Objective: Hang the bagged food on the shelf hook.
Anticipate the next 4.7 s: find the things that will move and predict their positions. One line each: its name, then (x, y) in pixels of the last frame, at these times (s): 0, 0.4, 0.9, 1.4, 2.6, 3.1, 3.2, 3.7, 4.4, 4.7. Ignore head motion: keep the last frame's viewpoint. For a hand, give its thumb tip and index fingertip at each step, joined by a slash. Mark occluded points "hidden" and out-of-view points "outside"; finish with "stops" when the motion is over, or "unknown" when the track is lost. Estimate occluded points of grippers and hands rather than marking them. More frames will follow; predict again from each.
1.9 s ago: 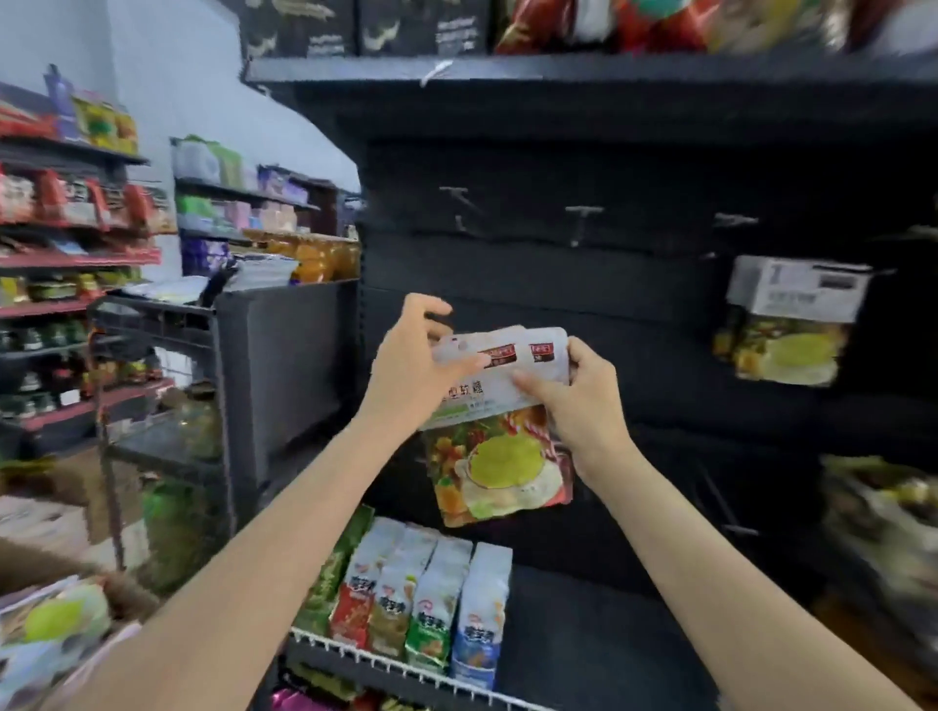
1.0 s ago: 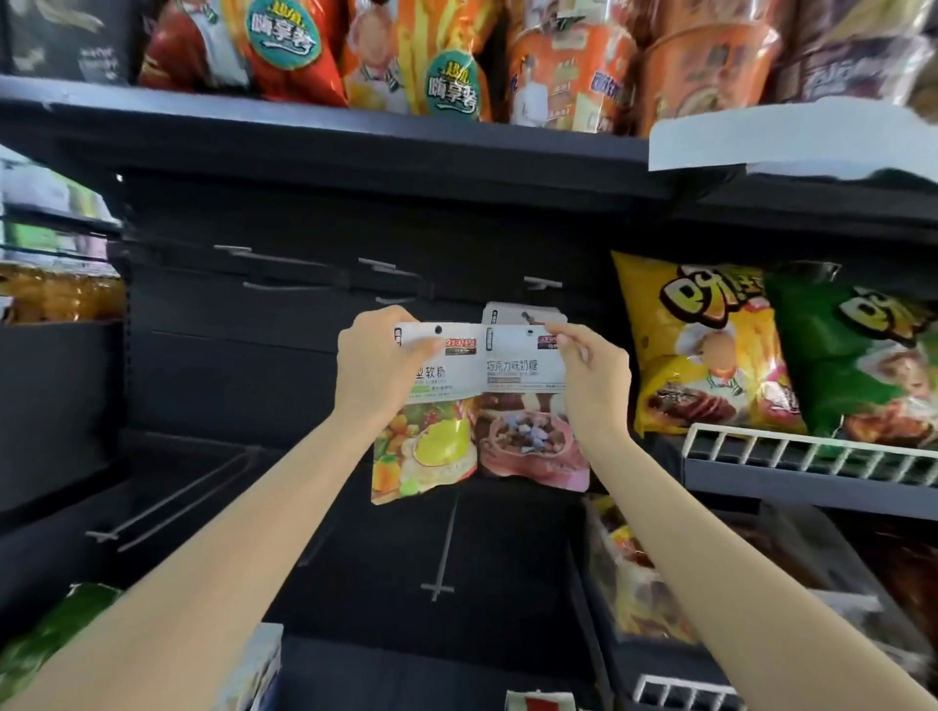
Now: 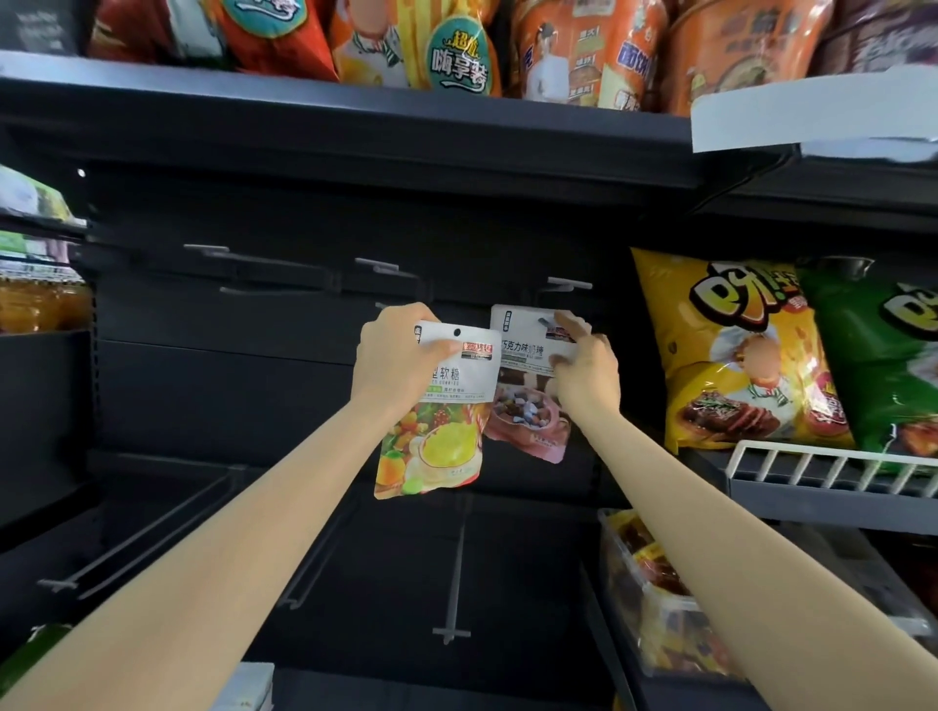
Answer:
green fruit gummy pouch: (438, 412) (449, 419) (548, 415) (546, 406) (536, 359) stops
left hand: (456, 334)/(445, 337) (467, 346)/(453, 349) (534, 327)/(533, 315) (527, 324)/(536, 310) (445, 370)/(447, 355) outside outside outside outside outside
right hand: (562, 352)/(565, 305) (568, 338)/(577, 300) (582, 333)/(576, 303) (585, 333)/(578, 310) (476, 381)/(464, 369) outside outside outside outside outside

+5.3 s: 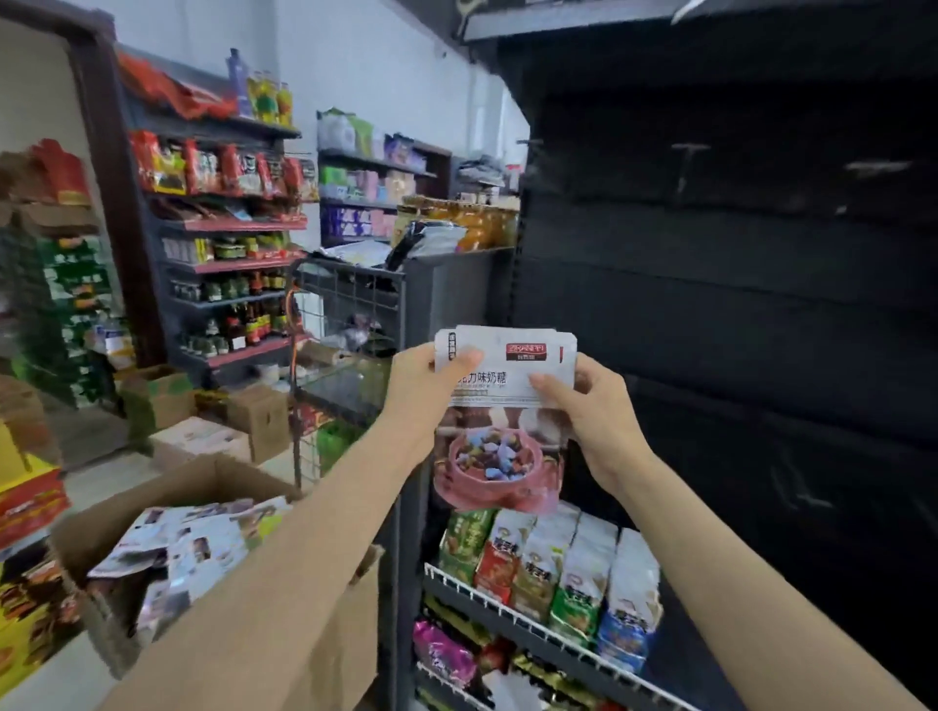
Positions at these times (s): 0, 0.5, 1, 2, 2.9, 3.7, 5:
pink chocolate candy pouch: (500, 419) outside outside outside outside hidden hidden
pink chocolate candy pouch: (566, 367) (896, 406) outside outside outside outside outside
left hand: (476, 355)/(481, 357) outside outside outside outside outside outside
right hand: (532, 377)/(526, 363) outside outside outside outside outside outside

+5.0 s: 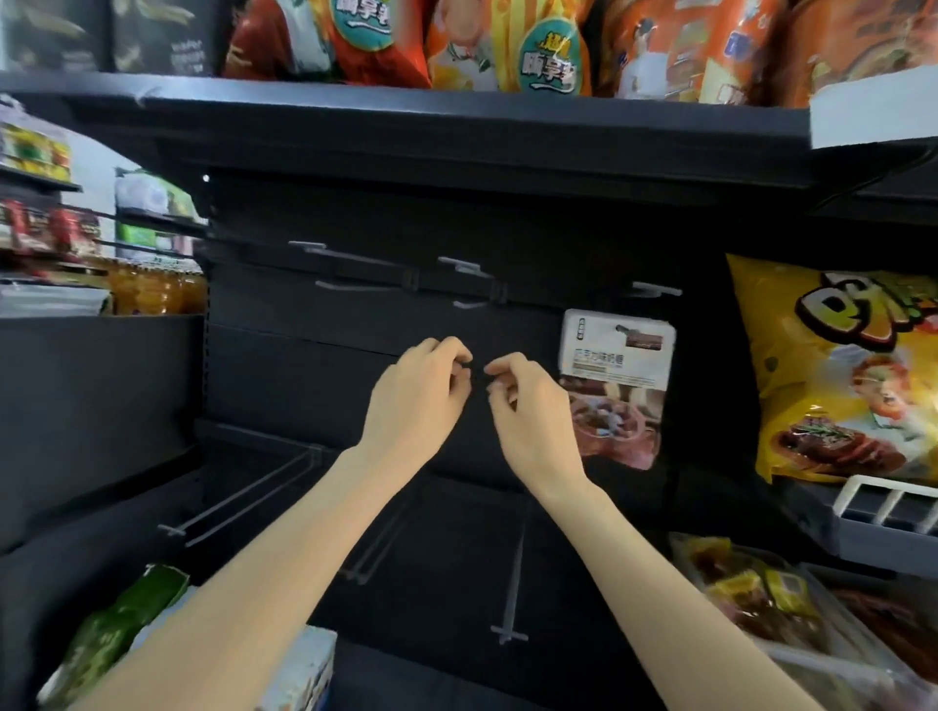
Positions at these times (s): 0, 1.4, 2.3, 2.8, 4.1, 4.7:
green fruit gummy pouch: hidden outside outside outside outside (313, 428)
pink chocolate candy pouch: hidden hidden hidden outside outside (398, 551)
left hand: (467, 364)/(468, 347) outside outside outside outside (355, 398)/(354, 391)
right hand: (497, 381)/(485, 361) outside outside outside outside (442, 423)/(435, 394)

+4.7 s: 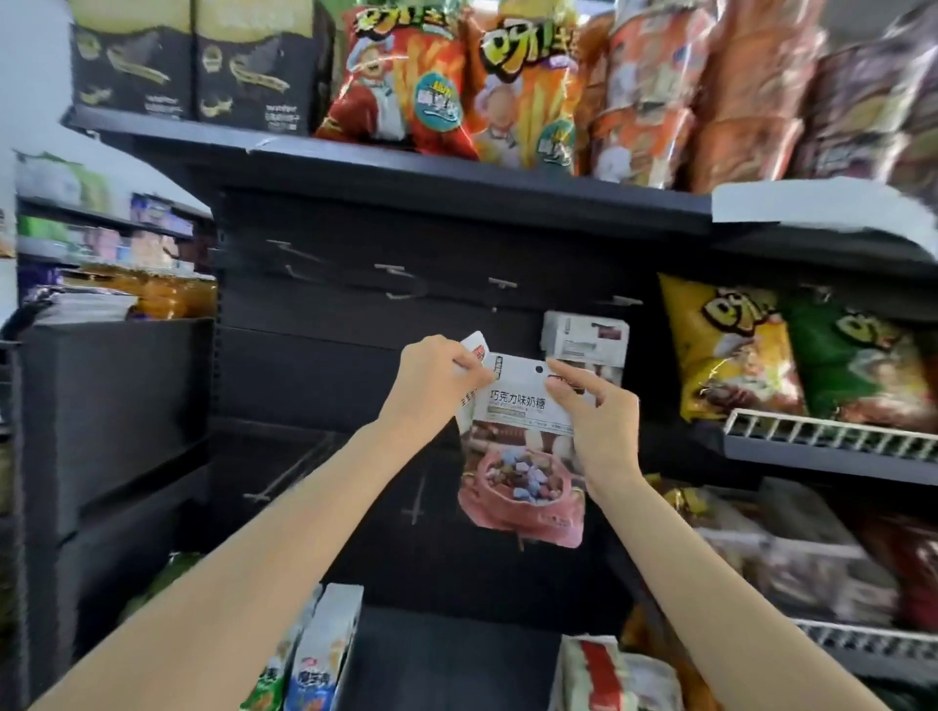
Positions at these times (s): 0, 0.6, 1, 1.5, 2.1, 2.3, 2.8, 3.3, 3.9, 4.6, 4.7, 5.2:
green fruit gummy pouch: (471, 384) (553, 368) (555, 372) (561, 391) (611, 381) (608, 382) (596, 369) (592, 349) stops
pink chocolate candy pouch: (525, 450) (617, 384) (607, 378) (602, 366) hidden hidden hidden hidden hidden hidden hidden hidden
left hand: (492, 366)/(481, 363) (546, 327)/(554, 314) (546, 334)/(551, 322) (560, 357)/(568, 346) (614, 335)/(610, 304) (607, 341)/(601, 310) (576, 348)/(592, 313) (565, 346)/(564, 330) (132, 498)/(147, 491) outside outside outside
right hand: (543, 378)/(543, 361) (630, 334)/(627, 320) (623, 331)/(623, 318) (619, 340)/(624, 322) (636, 332)/(633, 308) (633, 337)/(630, 314) (614, 351)/(618, 314) (591, 358)/(587, 341) (175, 485)/(150, 486) outside outside outside

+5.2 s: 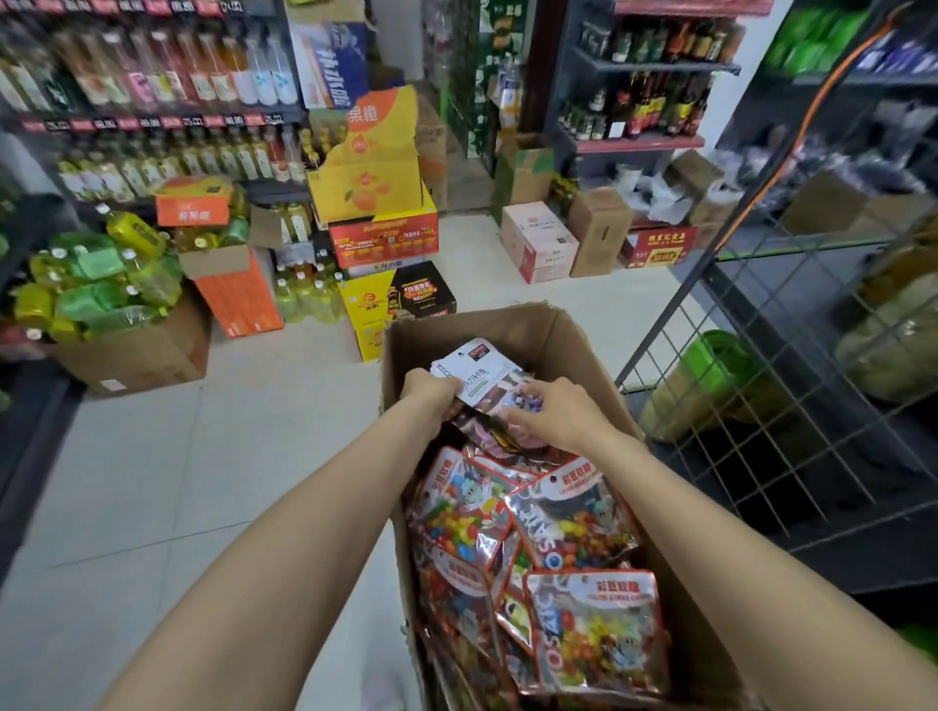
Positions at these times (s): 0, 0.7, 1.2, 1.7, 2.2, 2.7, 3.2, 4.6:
pink chocolate candy pouch: (495, 390) (495, 389) (554, 361) outside hidden hidden hidden hidden
left hand: (460, 387)/(455, 387) (455, 356)/(452, 368) (517, 293)/(495, 318) unknown
right hand: (498, 404)/(516, 385) (502, 380)/(518, 338) (635, 309)/(621, 294) unknown

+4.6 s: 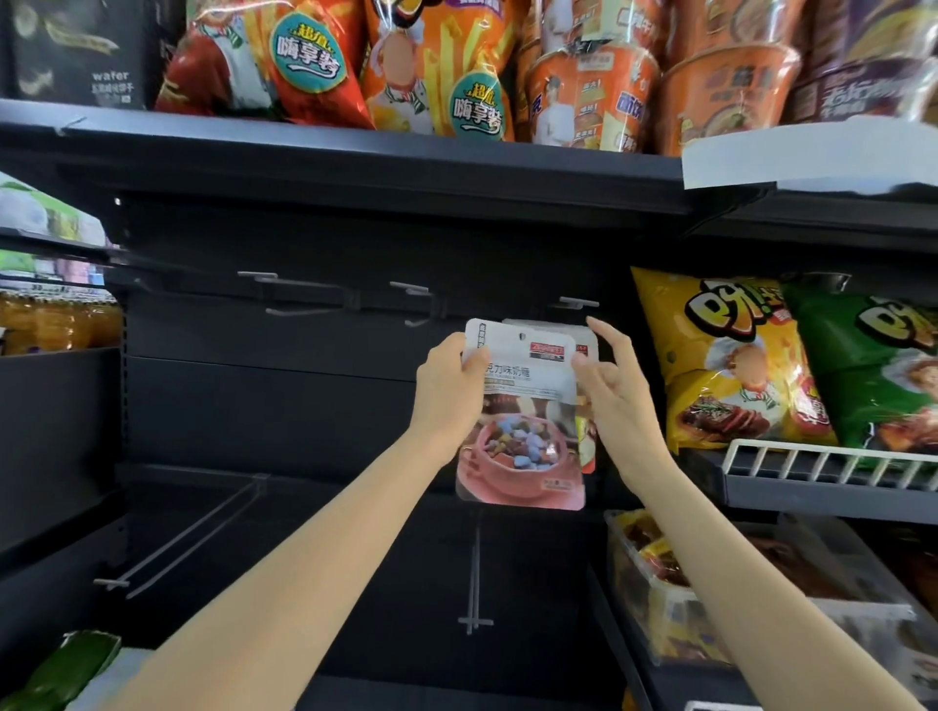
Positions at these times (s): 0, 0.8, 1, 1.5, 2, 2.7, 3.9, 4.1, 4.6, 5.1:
pink chocolate candy pouch: (522, 416) (561, 404) (553, 395) (546, 374) stops
green fruit gummy pouch: hidden hidden hidden hidden outside outside outside outside (132, 533) (530, 439)
pink chocolate candy pouch: hidden hidden hidden hidden hidden hidden outside outside outside (414, 441)
left hand: (477, 349)/(483, 358) (532, 371)/(541, 324) (520, 391)/(541, 325) (503, 379)/(499, 347) outside outside outside outside (38, 500)/(48, 441) (416, 397)/(406, 358)
right hand: (575, 356)/(584, 320) (582, 372)/(599, 324) (562, 394)/(592, 327) (531, 395)/(531, 369) (60, 525)/(31, 524) outside outside outside (122, 524)/(157, 433) (538, 413)/(552, 358)

